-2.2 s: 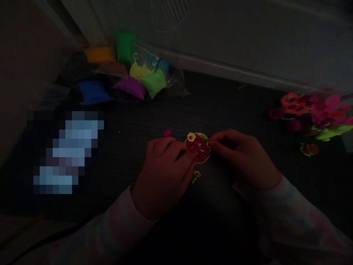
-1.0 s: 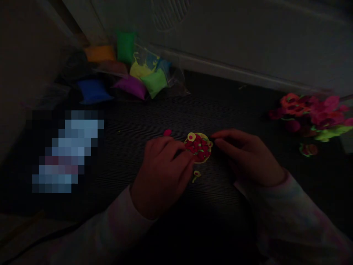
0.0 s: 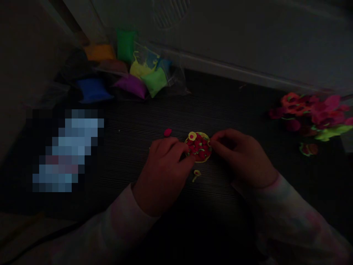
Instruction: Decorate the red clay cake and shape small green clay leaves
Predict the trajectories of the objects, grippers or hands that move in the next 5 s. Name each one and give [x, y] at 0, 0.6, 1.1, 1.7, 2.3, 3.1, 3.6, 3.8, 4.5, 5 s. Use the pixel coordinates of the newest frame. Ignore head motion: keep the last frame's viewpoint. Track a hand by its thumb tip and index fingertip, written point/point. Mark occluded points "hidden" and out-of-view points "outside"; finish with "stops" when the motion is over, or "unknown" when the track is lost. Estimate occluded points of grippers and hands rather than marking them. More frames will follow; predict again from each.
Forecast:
yellow clay disc with thin tail: [196, 174] [196, 174] [196, 174] [196, 174] [196, 174] [196, 174] [196, 174] [196, 174] [207, 178] [205, 176]
left hand: [191, 163]/[194, 160] [191, 164]/[194, 161] [192, 165]/[195, 162] [191, 162]/[196, 161] [193, 164]/[197, 160] [167, 147]/[168, 143] [193, 179]/[191, 177] [197, 181]/[193, 179] [198, 180]/[202, 177] [196, 178]/[201, 173]
right hand: [211, 143]/[209, 143] [212, 142]/[212, 143] [211, 143]/[210, 143] [212, 144]/[211, 143] [211, 143]/[211, 144] [224, 140]/[220, 141] [213, 170]/[208, 173] [209, 176]/[204, 179] [208, 178]/[202, 181] [207, 176]/[200, 180]

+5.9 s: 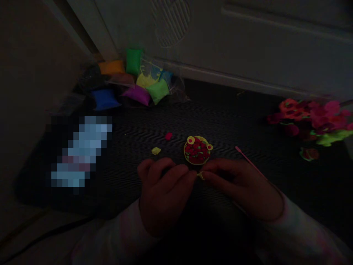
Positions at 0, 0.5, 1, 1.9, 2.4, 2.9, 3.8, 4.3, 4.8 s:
yellow clay disc with thin tail: [201, 175] [201, 173] [207, 150] [209, 161] [206, 171] [206, 172] [207, 174] [208, 175] [210, 175]
left hand: [192, 177]/[196, 174] [193, 174]/[196, 170] [194, 175]/[196, 167] [192, 173]/[194, 163] [197, 175]/[199, 173] [197, 173]/[200, 175] [198, 173]/[199, 175] [196, 175]/[199, 175] [196, 175]/[199, 170]
right hand: [202, 176]/[195, 177] [203, 172]/[198, 173] [212, 151]/[211, 150] [210, 161]/[207, 160] [205, 169]/[201, 172] [205, 171]/[203, 173] [206, 173]/[202, 172] [207, 175]/[204, 173] [211, 173]/[208, 173]

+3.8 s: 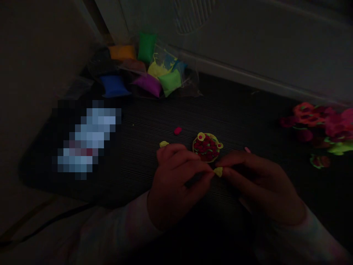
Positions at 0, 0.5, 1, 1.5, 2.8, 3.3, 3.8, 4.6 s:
yellow clay disc with thin tail: [218, 172] [221, 173] [222, 173] [227, 144] [225, 144] [224, 145] [222, 146] [216, 151]
left hand: [210, 171]/[211, 172] [208, 172]/[211, 172] [208, 172]/[211, 167] [207, 151]/[212, 147] [206, 150]/[203, 123] [209, 150]/[207, 123] [206, 148]/[207, 122] [206, 148]/[206, 126]
right hand: [218, 171]/[213, 169] [220, 173]/[217, 170] [225, 171]/[221, 171] [231, 146]/[229, 145] [229, 146]/[225, 144] [227, 147]/[224, 145] [226, 148]/[223, 146] [222, 153]/[218, 150]

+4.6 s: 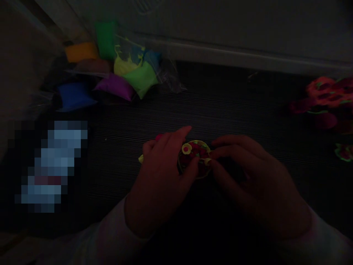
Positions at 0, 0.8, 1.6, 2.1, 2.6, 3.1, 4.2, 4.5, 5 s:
left hand: [195, 158]/[192, 129] [195, 158]/[193, 131] [195, 158]/[192, 131] [195, 157]/[192, 131] [185, 154]/[185, 136] [128, 160]/[129, 141] [138, 151]/[140, 135] [158, 142]/[158, 133] [158, 142]/[159, 145]
right hand: [214, 164]/[210, 159] [207, 163]/[204, 159] [210, 159]/[205, 156] [212, 162]/[207, 157] [230, 148]/[227, 145] unknown

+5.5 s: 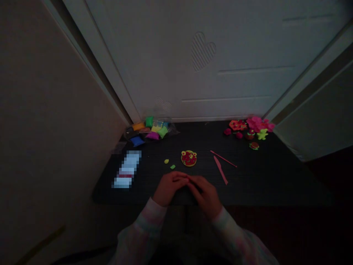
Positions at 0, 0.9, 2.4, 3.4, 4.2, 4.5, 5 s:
left hand: [191, 181]/[190, 177] [191, 180]/[190, 183] [191, 180]/[190, 184] [191, 181]/[186, 183] [191, 179]/[194, 183] stops

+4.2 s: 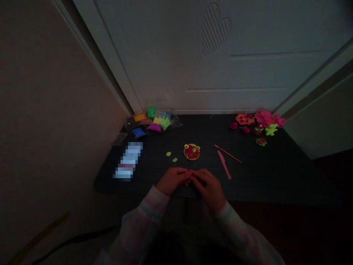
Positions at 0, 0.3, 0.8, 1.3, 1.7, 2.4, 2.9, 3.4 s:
small red clay lump: [191, 174] [192, 175] [192, 175] hidden hidden [165, 149] stops
small green clay lump: [175, 160] [175, 160] [175, 160] [175, 160] [180, 163] [192, 170] [190, 169] [188, 169]
left hand: [194, 173]/[195, 177] [193, 173]/[195, 177] [194, 173]/[195, 178] [178, 163]/[176, 166] [166, 150]/[169, 145] [183, 165]/[186, 164] [189, 169]/[193, 169] [189, 169]/[190, 166]
right hand: [192, 178]/[188, 173] [193, 177]/[188, 174] [195, 176]/[190, 174] [189, 174]/[186, 162] [171, 162]/[169, 162] [190, 172]/[196, 162] [192, 171]/[192, 163] [191, 172]/[187, 169]

